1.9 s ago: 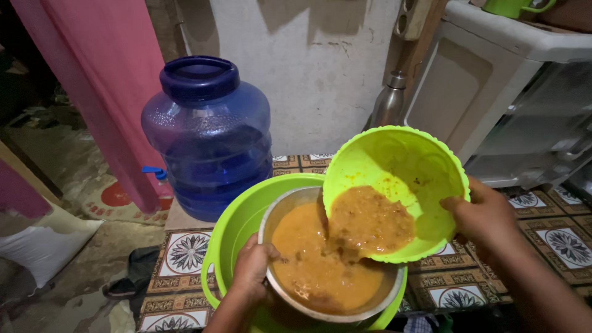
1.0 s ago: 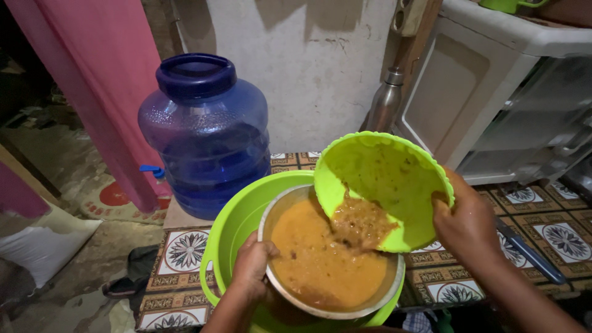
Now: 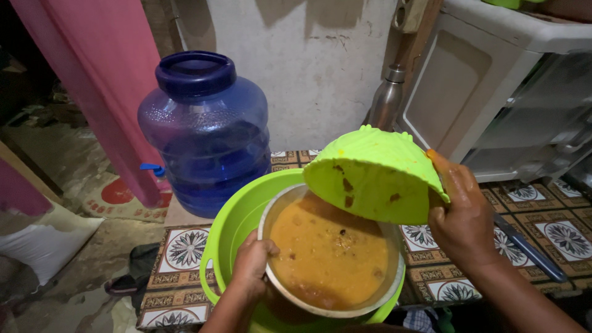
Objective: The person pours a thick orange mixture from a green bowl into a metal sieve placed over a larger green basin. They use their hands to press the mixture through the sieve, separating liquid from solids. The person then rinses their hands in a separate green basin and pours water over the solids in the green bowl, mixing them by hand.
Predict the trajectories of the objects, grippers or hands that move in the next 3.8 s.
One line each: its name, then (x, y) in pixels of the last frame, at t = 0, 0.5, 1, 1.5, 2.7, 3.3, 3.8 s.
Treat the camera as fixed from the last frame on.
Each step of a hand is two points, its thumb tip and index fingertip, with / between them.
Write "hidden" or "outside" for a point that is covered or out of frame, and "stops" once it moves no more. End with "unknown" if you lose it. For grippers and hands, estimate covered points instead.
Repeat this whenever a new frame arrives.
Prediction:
green plastic bowl with scalloped rim: (375, 176) (374, 178) (376, 181) (397, 182) (457, 248) (463, 251) (463, 251)
right hand: (442, 199)/(432, 155) (440, 202)/(428, 157) (443, 204)/(432, 157) (448, 201)/(451, 185) (475, 268)/(470, 280) (327, 257)/(343, 213) (321, 271)/(319, 264)

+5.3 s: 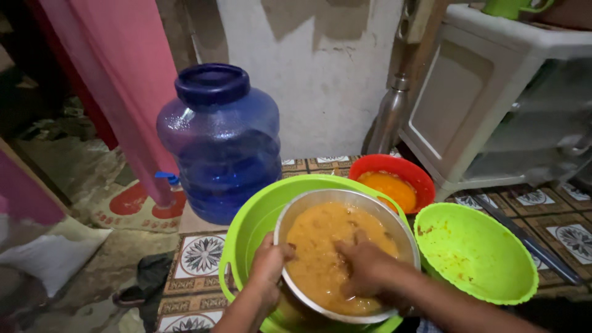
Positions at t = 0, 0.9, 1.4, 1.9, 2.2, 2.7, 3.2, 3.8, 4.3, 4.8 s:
right hand: (347, 292)/(334, 239) (320, 269)/(318, 223) (336, 255)/(334, 247) (312, 261)/(306, 225) (331, 280)/(310, 268) (341, 260)/(338, 234) (342, 280)/(332, 260) (313, 274)/(304, 235) (346, 259)/(336, 254) (323, 257)/(320, 224)

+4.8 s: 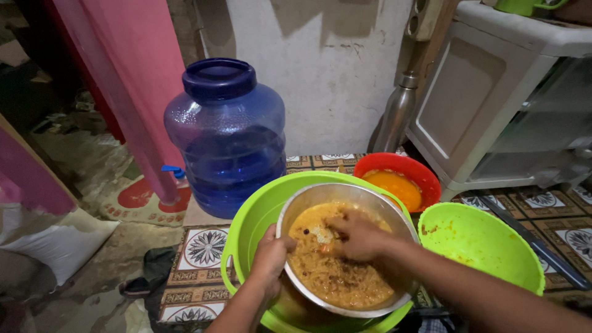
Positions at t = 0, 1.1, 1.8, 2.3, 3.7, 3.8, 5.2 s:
left hand: (293, 247)/(293, 228) (289, 235)/(291, 226) (290, 231)/(295, 227) (289, 231)/(294, 227) (289, 229)/(293, 224) stops
right hand: (328, 253)/(327, 220) (323, 280)/(299, 252) (333, 226)/(327, 221) (345, 282)/(327, 259) (343, 246)/(332, 239) (347, 242)/(335, 236) (350, 293)/(338, 242)

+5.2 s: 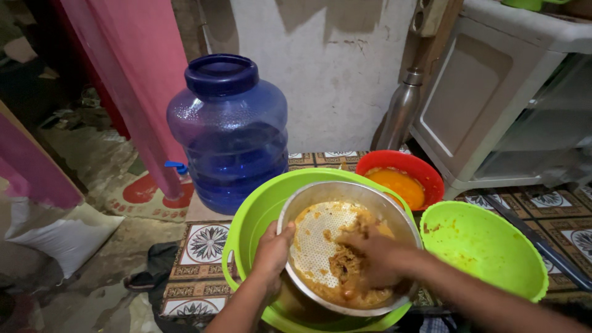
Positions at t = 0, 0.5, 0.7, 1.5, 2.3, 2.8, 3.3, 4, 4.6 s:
right hand: (354, 292)/(343, 240) (343, 244)/(331, 239) (354, 224)/(339, 221) (317, 256)/(315, 220) (326, 237)/(341, 231) (349, 293)/(347, 257) (324, 220)/(335, 223) (341, 234)/(333, 253) (333, 237)/(334, 209)

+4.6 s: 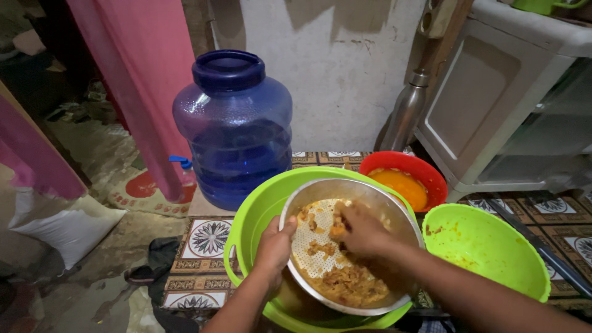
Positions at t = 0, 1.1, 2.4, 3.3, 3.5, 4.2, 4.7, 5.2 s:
right hand: (335, 235)/(337, 207) (372, 279)/(366, 239) (342, 224)/(333, 222) (337, 234)/(343, 220) (361, 293)/(372, 264) (337, 242)/(338, 241) (335, 254)/(326, 251) (352, 231)/(350, 234)

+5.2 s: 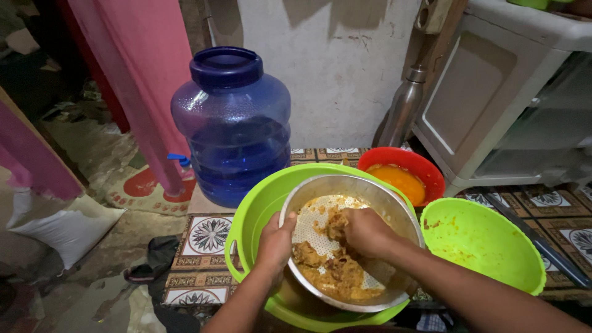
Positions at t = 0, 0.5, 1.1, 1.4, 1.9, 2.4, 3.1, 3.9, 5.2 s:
round metal sieve: (352, 243) (351, 243) (350, 244) (349, 241) (347, 241) (351, 247) (352, 245) (346, 234) (364, 221)
left hand: (290, 215)/(297, 216) (292, 212)/(300, 215) (290, 213)/(296, 216) (290, 212)/(296, 212) (288, 213)/(294, 213) (292, 213)/(296, 211) (291, 217)/(299, 217) (286, 213)/(292, 214) (304, 201)/(308, 199)
right hand: (350, 226)/(348, 229) (325, 223)/(327, 202) (327, 284)/(321, 272) (352, 216)/(344, 210) (376, 285)/(371, 252) (353, 266)/(354, 254) (328, 244)/(323, 238) (351, 223)/(342, 219) (445, 179)/(442, 186)

